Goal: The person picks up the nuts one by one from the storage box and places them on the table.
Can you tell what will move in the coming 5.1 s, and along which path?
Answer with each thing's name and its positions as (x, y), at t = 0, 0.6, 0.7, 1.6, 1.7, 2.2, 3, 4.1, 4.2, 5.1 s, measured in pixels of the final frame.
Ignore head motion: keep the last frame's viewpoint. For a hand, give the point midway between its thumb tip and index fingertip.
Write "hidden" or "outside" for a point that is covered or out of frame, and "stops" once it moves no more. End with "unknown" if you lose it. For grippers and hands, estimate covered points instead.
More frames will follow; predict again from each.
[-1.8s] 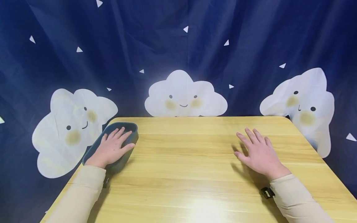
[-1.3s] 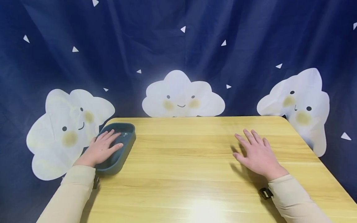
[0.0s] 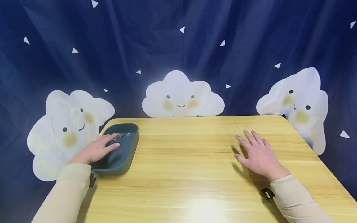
dark teal plastic storage box: (115, 149) (123, 148) (125, 147) (147, 142) (149, 142) (156, 142) (182, 155) (199, 164) stops
left hand: (116, 140) (122, 142) (123, 142) (134, 152) (136, 154) (153, 162) (166, 182) (180, 191) stops

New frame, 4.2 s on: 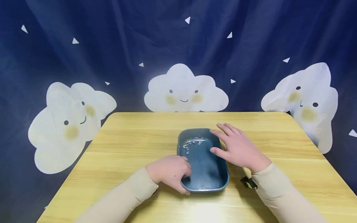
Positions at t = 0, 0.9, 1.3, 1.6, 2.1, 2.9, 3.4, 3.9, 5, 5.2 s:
small silver nut: (194, 142) (194, 142) (195, 142) (195, 142) (196, 144) (197, 147) (198, 148) (201, 141) (220, 133) (223, 133)
right hand: (210, 140) (188, 143) (193, 142) (194, 144) (195, 147) (200, 151) (201, 151) (202, 145) (221, 133) (224, 134)

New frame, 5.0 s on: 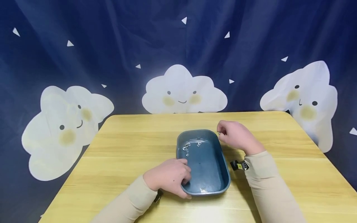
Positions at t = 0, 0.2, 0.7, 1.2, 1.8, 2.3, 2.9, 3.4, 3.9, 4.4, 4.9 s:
small silver nut: (219, 134) (222, 134) (225, 142) stops
right hand: (221, 134) (224, 135) (226, 141) (226, 143) (223, 138) (210, 141) (191, 152) (190, 160) (192, 161) stops

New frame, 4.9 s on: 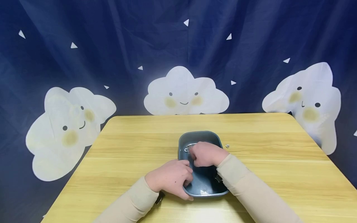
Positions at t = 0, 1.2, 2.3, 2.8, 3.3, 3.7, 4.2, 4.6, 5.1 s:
small silver nut: (194, 158) (230, 142) (231, 145) stops
right hand: (195, 161) (231, 143) (230, 144) (222, 140) (201, 149) (193, 153) (191, 155) (192, 157) (193, 159)

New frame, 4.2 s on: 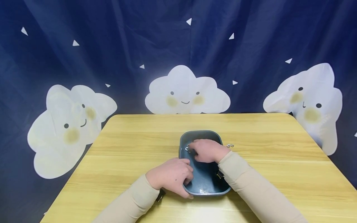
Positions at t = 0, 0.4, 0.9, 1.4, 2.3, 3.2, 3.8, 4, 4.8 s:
small silver nut: (190, 151) (191, 151) (192, 153) (193, 154) (195, 157) (199, 153) (210, 145) (215, 142) (232, 140)
right hand: (192, 155) (193, 156) (194, 158) (195, 159) (197, 161) (202, 155) (212, 147) (215, 144) (233, 141)

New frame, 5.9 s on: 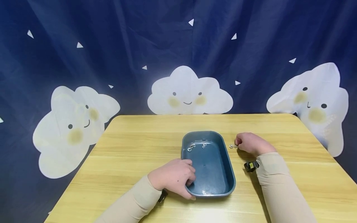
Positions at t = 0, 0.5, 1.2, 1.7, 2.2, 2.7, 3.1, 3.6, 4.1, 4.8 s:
small silver nut: (189, 149) (189, 149) (189, 149) (189, 149) (189, 149) (189, 149) (189, 148) (192, 150) (195, 155) (197, 156)
right hand: (238, 146) (236, 142) (223, 142) (211, 148) (198, 151) (192, 153) (191, 153) (193, 156) (197, 159) (199, 160)

